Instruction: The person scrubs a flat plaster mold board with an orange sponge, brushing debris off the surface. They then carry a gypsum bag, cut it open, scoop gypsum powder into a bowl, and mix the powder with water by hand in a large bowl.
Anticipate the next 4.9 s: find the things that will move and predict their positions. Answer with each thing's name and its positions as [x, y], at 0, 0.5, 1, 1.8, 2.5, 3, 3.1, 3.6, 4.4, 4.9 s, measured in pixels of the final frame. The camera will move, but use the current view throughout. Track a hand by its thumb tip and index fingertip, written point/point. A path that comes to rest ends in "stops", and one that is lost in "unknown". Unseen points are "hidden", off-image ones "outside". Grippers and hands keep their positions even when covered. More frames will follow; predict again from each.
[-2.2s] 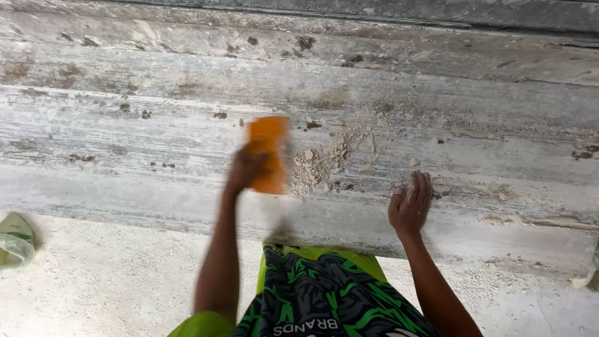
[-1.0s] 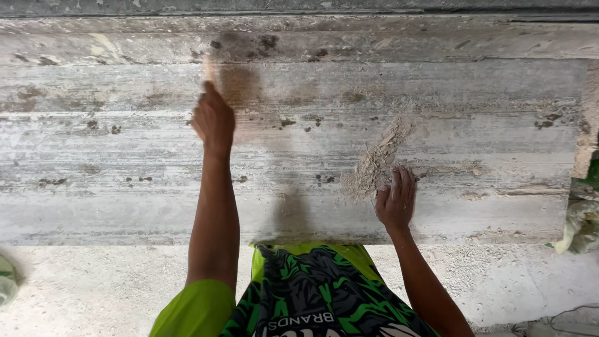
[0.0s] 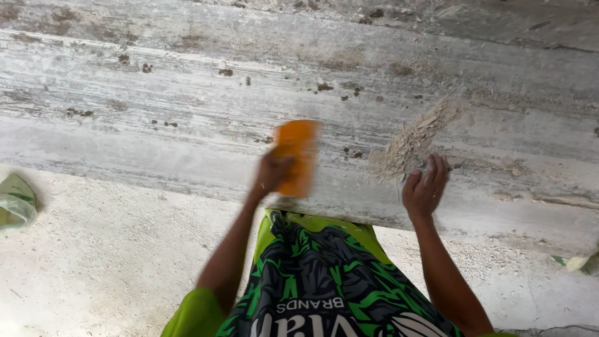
orange plastic scraper: [295, 157] [304, 175] [360, 212] [394, 234] [350, 238] [409, 185] [386, 188] [367, 183] [382, 173] [365, 169]
left hand: [293, 158]/[293, 150] [295, 172]/[308, 170] [359, 202]/[370, 210] [388, 223]/[394, 228] [344, 227]/[352, 232] [394, 176]/[407, 181] [367, 179]/[388, 187] [355, 183]/[373, 185] [368, 177]/[386, 177] [355, 175]/[373, 175]
right hand: [418, 169]/[429, 156] [420, 203]/[419, 198] [376, 272]/[371, 261] [353, 300]/[352, 290] [363, 282]/[364, 273] [376, 265]/[377, 256] [376, 264]/[379, 255] [405, 250]/[404, 241] [476, 209]/[496, 202] [485, 210]/[501, 201]

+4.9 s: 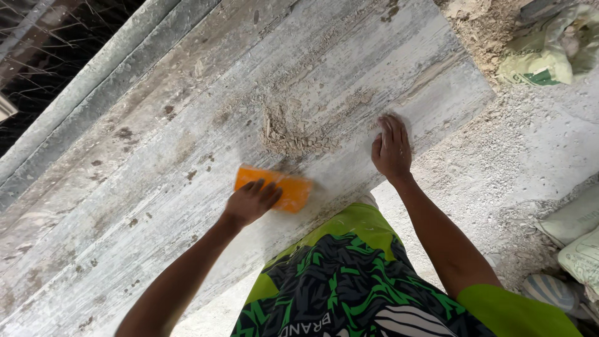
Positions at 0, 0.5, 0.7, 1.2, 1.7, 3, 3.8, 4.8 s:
orange plastic scraper: [273, 189] [275, 188] [320, 154] [296, 166] [282, 144] [278, 78] [325, 45] [274, 106]
left hand: [271, 199]/[282, 188] [274, 199]/[284, 189] [317, 167]/[324, 158] [290, 177]/[301, 170] [274, 160]/[273, 150] [273, 72]/[254, 64] [320, 40]/[307, 24] [271, 99]/[260, 90]
right hand: [380, 135]/[381, 118] [380, 135]/[381, 119] [381, 134]/[382, 119] [384, 135]/[385, 120] [385, 130]/[387, 114] [362, 107]/[364, 91] [400, 106]/[409, 86] [395, 108]/[405, 86]

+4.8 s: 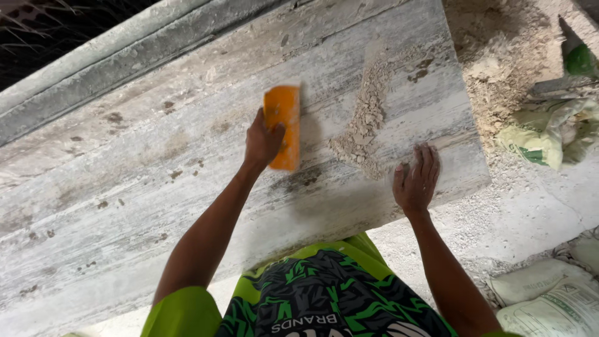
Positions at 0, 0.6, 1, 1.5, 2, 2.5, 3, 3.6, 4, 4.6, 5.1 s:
orange plastic scraper: [283, 127] [326, 107] [332, 135] [359, 209] [327, 224] [395, 206] [426, 197] [419, 195] [354, 184] [392, 171] [425, 168]
left hand: [282, 121]/[273, 106] [325, 99]/[316, 82] [323, 149]/[325, 127] [360, 203]/[371, 205] [325, 236]/[338, 231] [393, 220]/[402, 216] [430, 207]/[439, 203] [413, 208]/[429, 201] [351, 196]/[364, 190] [393, 184]/[398, 177] [430, 182]/[434, 177]
right hand: [400, 163]/[416, 145] [402, 159]/[413, 141] [414, 161]/[423, 144] [444, 208]/[438, 196] [440, 259]/[436, 250] [455, 226]/[448, 219] [479, 227]/[469, 220] [473, 215]/[470, 206] [496, 170]/[486, 160] [507, 178]/[493, 158] [516, 178]/[497, 158]

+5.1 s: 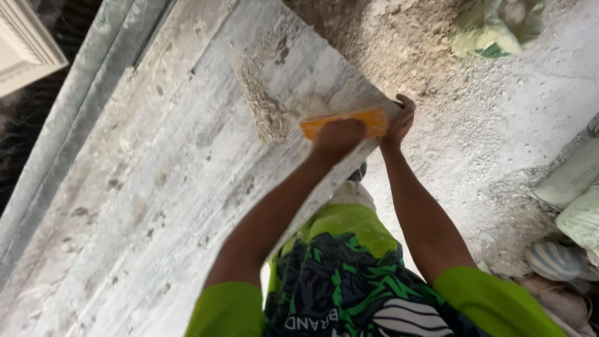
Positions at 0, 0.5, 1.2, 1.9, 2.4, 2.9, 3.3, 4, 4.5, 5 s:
orange plastic scraper: [343, 124] [351, 114] [341, 122] [347, 66] [295, 172] [253, 166] [255, 166] [288, 115] [316, 126] [360, 39]
left hand: [355, 134]/[355, 129] [359, 124]/[360, 117] [357, 124]/[355, 119] [370, 69]/[372, 55] [284, 191]/[289, 180] [250, 160]/[239, 152] [250, 158]/[241, 150] [281, 109]/[268, 103] [318, 123]/[312, 102] [380, 41]/[389, 29]
right hand: [420, 92]/[400, 82] [421, 91]/[402, 82] [425, 93]/[406, 81] [428, 93]/[413, 78] [414, 87]/[401, 85] [368, 88]/[375, 71] [368, 91]/[377, 75] [370, 96]/[376, 81] [381, 98]/[385, 82] [392, 93]/[399, 74]

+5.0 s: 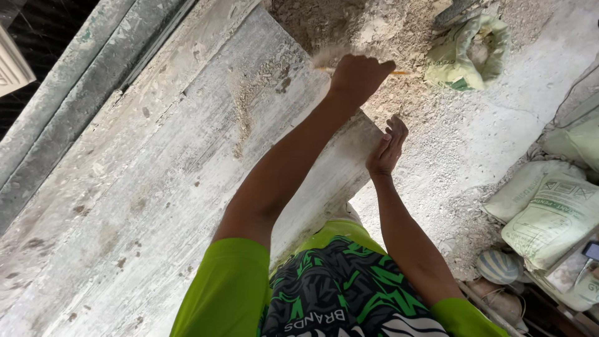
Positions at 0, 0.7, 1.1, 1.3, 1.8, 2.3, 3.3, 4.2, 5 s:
orange plastic scraper: [360, 71] [210, 190] [237, 126] [281, 69] [197, 141] [211, 122] [257, 15] [389, 81] outside
left hand: [380, 76]/[389, 66] [197, 189]/[190, 181] [226, 120]/[211, 110] [273, 58]/[250, 51] [186, 137]/[175, 127] [201, 119]/[191, 108] [274, 29]/[265, 32] [388, 97]/[382, 92] outside
right hand: [391, 128]/[395, 108] [371, 119]/[377, 106] [365, 118]/[372, 107] [365, 118]/[372, 107] [366, 127]/[374, 118] [365, 122]/[372, 113] [359, 128]/[368, 118] [358, 125]/[382, 104] [289, 177]/[285, 162]

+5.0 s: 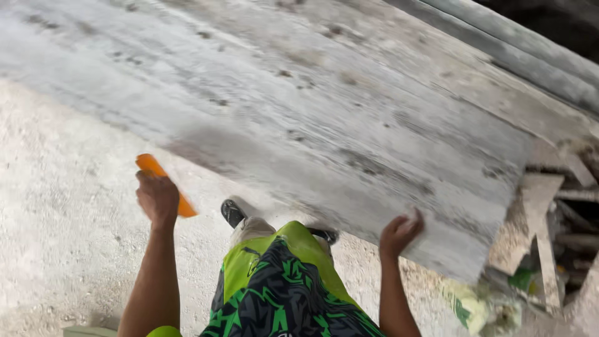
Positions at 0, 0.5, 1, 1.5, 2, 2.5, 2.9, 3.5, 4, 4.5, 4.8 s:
orange plastic scraper: [167, 185] [109, 211] [15, 166] outside outside outside outside outside outside outside outside
left hand: [163, 176]/[152, 176] [92, 208]/[94, 207] outside/[9, 160] outside outside outside outside outside outside outside outside
right hand: [406, 214]/[415, 206] [203, 154]/[207, 153] [72, 108]/[76, 107] outside outside outside outside outside outside outside outside

